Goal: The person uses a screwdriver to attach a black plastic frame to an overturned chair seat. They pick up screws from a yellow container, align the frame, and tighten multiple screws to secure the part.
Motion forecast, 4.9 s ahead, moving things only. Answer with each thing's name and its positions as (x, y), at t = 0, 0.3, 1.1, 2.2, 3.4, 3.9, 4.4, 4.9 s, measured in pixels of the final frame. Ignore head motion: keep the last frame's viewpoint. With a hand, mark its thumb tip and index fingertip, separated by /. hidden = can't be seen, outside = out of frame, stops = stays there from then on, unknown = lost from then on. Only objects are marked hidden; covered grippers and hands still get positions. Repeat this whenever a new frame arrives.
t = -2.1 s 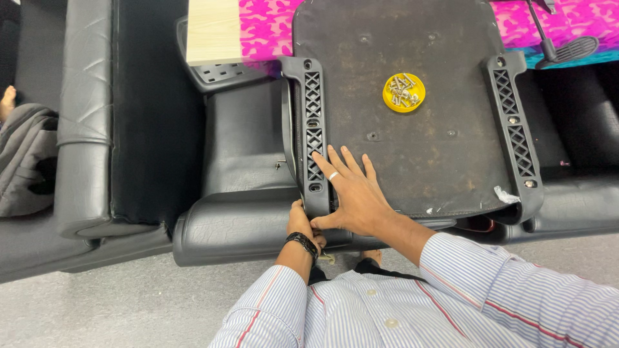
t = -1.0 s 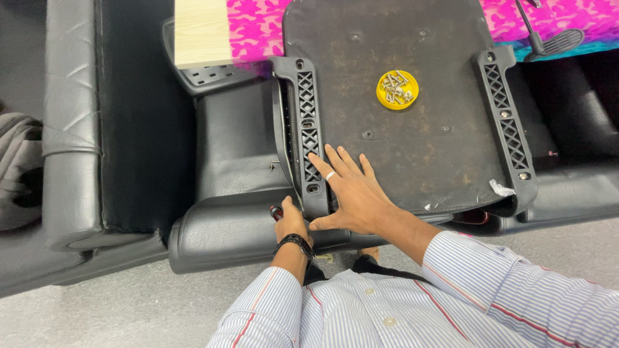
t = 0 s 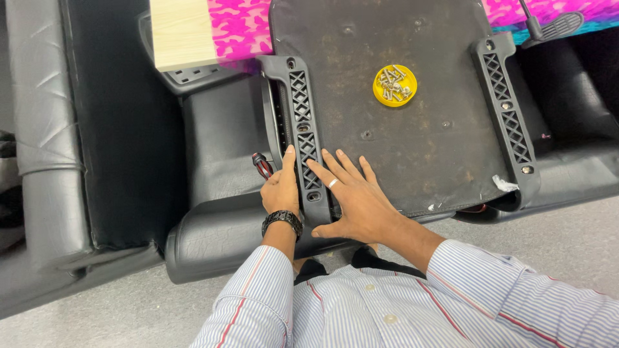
red and black screwdriver: (264, 168) (264, 167) (265, 166) (266, 167) (433, 113) (486, 110) (470, 128) (471, 127)
left hand: (291, 150)/(302, 176) (291, 150)/(302, 173) (292, 151)/(302, 177) (293, 149)/(296, 179) (429, 138)/(409, 98) (390, 96)/(383, 88) (386, 91)/(378, 85) (380, 78)/(376, 74)
right hand: (317, 239)/(311, 161) (317, 238)/(312, 162) (314, 239)/(310, 160) (311, 239)/(313, 160) (421, 123)/(412, 131) (489, 103)/(473, 108) (461, 126)/(455, 136) (458, 130)/(468, 135)

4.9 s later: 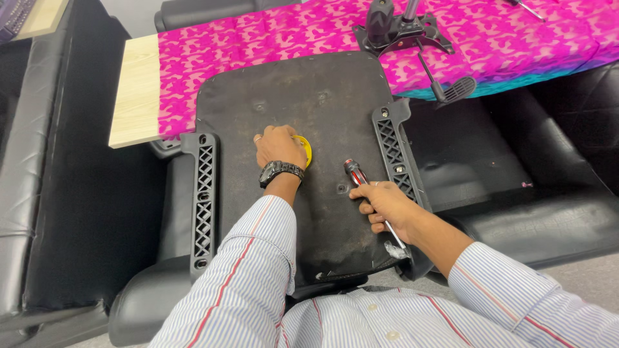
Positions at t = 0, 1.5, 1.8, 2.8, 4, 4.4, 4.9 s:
red and black screwdriver: (365, 189) (367, 182) (364, 175) (306, 204) (322, 200) (325, 201) (327, 199)
silver screw: hidden (294, 127) (295, 139) (249, 203) hidden hidden hidden
left hand: (294, 141)/(293, 136) (294, 136)/(289, 133) (295, 147)/(287, 140) (246, 210)/(246, 205) (279, 150)/(278, 144) (286, 147)/(281, 137) (285, 147)/(279, 140)
right hand: (352, 192)/(362, 197) (354, 183)/(358, 192) (348, 170)/(352, 178) (291, 199)/(299, 208) (308, 196)/(316, 206) (310, 197)/(319, 207) (312, 194)/(321, 204)

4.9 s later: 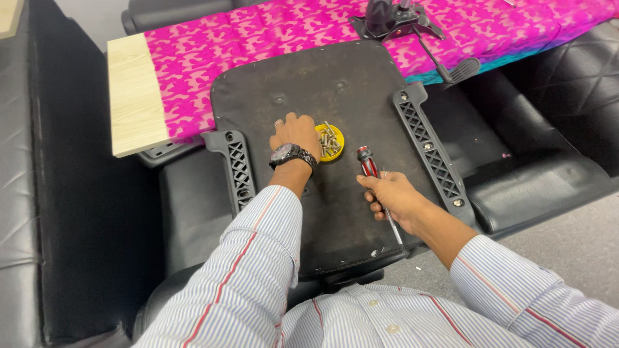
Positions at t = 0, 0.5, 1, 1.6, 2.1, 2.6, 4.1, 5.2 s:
red and black screwdriver: (374, 180) (335, 186) (318, 187) (324, 186) (333, 191) (318, 212) (293, 209) (221, 260)
black plastic lattice armrest frame: (242, 189) (242, 189) (242, 189) (242, 189) (242, 189) (242, 189) (247, 200) (246, 201)
silver screw: hidden hidden (295, 189) (294, 192) (243, 213) (247, 256) (255, 262) (255, 262)
left hand: (318, 136)/(308, 130) (276, 156)/(273, 172) (294, 187)/(284, 197) (296, 194)/(292, 188) (247, 217)/(243, 208) (251, 259)/(246, 250) (260, 267)/(255, 258) (261, 267)/(253, 257)
right hand: (359, 177)/(369, 186) (318, 185)/(333, 191) (302, 187)/(314, 195) (310, 185)/(314, 188) (320, 185)/(332, 176) (307, 206)/(318, 201) (280, 210)/(307, 180) (221, 273)/(206, 220)

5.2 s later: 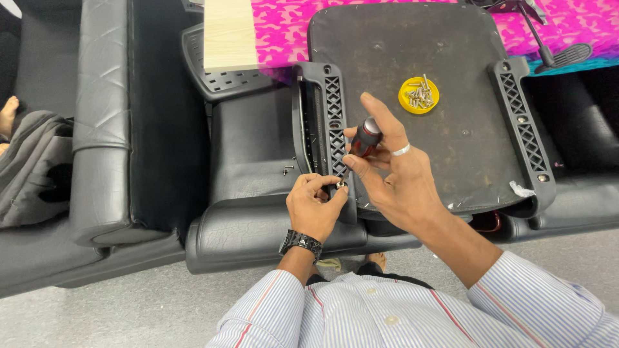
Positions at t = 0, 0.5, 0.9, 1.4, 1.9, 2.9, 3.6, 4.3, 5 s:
red and black screwdriver: (362, 145) (360, 147) (358, 149) (362, 150) (364, 156) (356, 149) (358, 148) (353, 145) (346, 148)
right hand: (350, 162)/(369, 98) (352, 161)/(370, 109) (352, 164)/(369, 119) (354, 168)/(379, 126) (354, 165)/(380, 128) (343, 158)/(365, 122) (345, 157)/(370, 120) (349, 157)/(366, 120) (345, 164)/(358, 126)

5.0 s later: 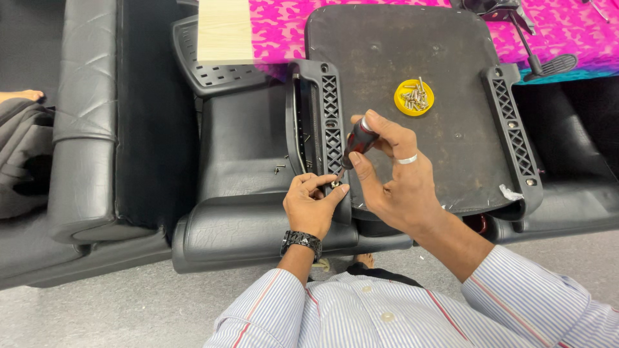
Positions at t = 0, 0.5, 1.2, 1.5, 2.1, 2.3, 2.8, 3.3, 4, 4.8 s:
red and black screwdriver: (357, 144) (359, 145) (357, 144) (358, 142) (353, 147) (350, 145) (349, 148) (348, 138) (345, 132) (343, 132)
right hand: (354, 160)/(372, 122) (348, 151)/(370, 118) (348, 156)/(373, 123) (353, 158)/(374, 124) (336, 156)/(361, 124) (343, 157)/(361, 130) (335, 154)/(359, 127) (337, 148)/(356, 117) (331, 139)/(352, 106) (328, 142)/(349, 108)

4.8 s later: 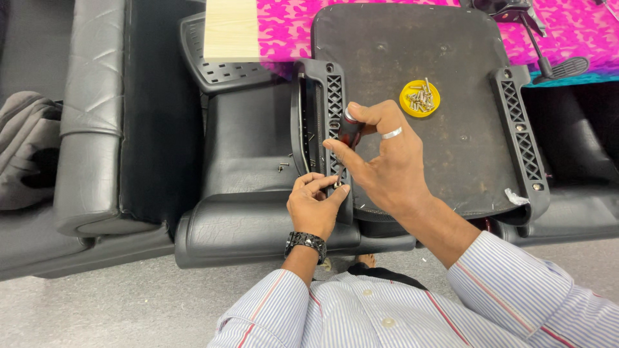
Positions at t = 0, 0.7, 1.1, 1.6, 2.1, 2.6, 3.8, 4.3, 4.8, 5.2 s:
red and black screwdriver: (348, 134) (352, 133) (357, 134) (358, 139) (353, 140) (350, 140) (363, 131) (356, 141) stops
right hand: (333, 144)/(356, 111) (338, 142)/(357, 106) (346, 144)/(368, 112) (343, 143)/(365, 112) (338, 145)/(358, 112) (334, 147)/(356, 118) (353, 143)/(378, 112) (340, 145)/(363, 115) stops

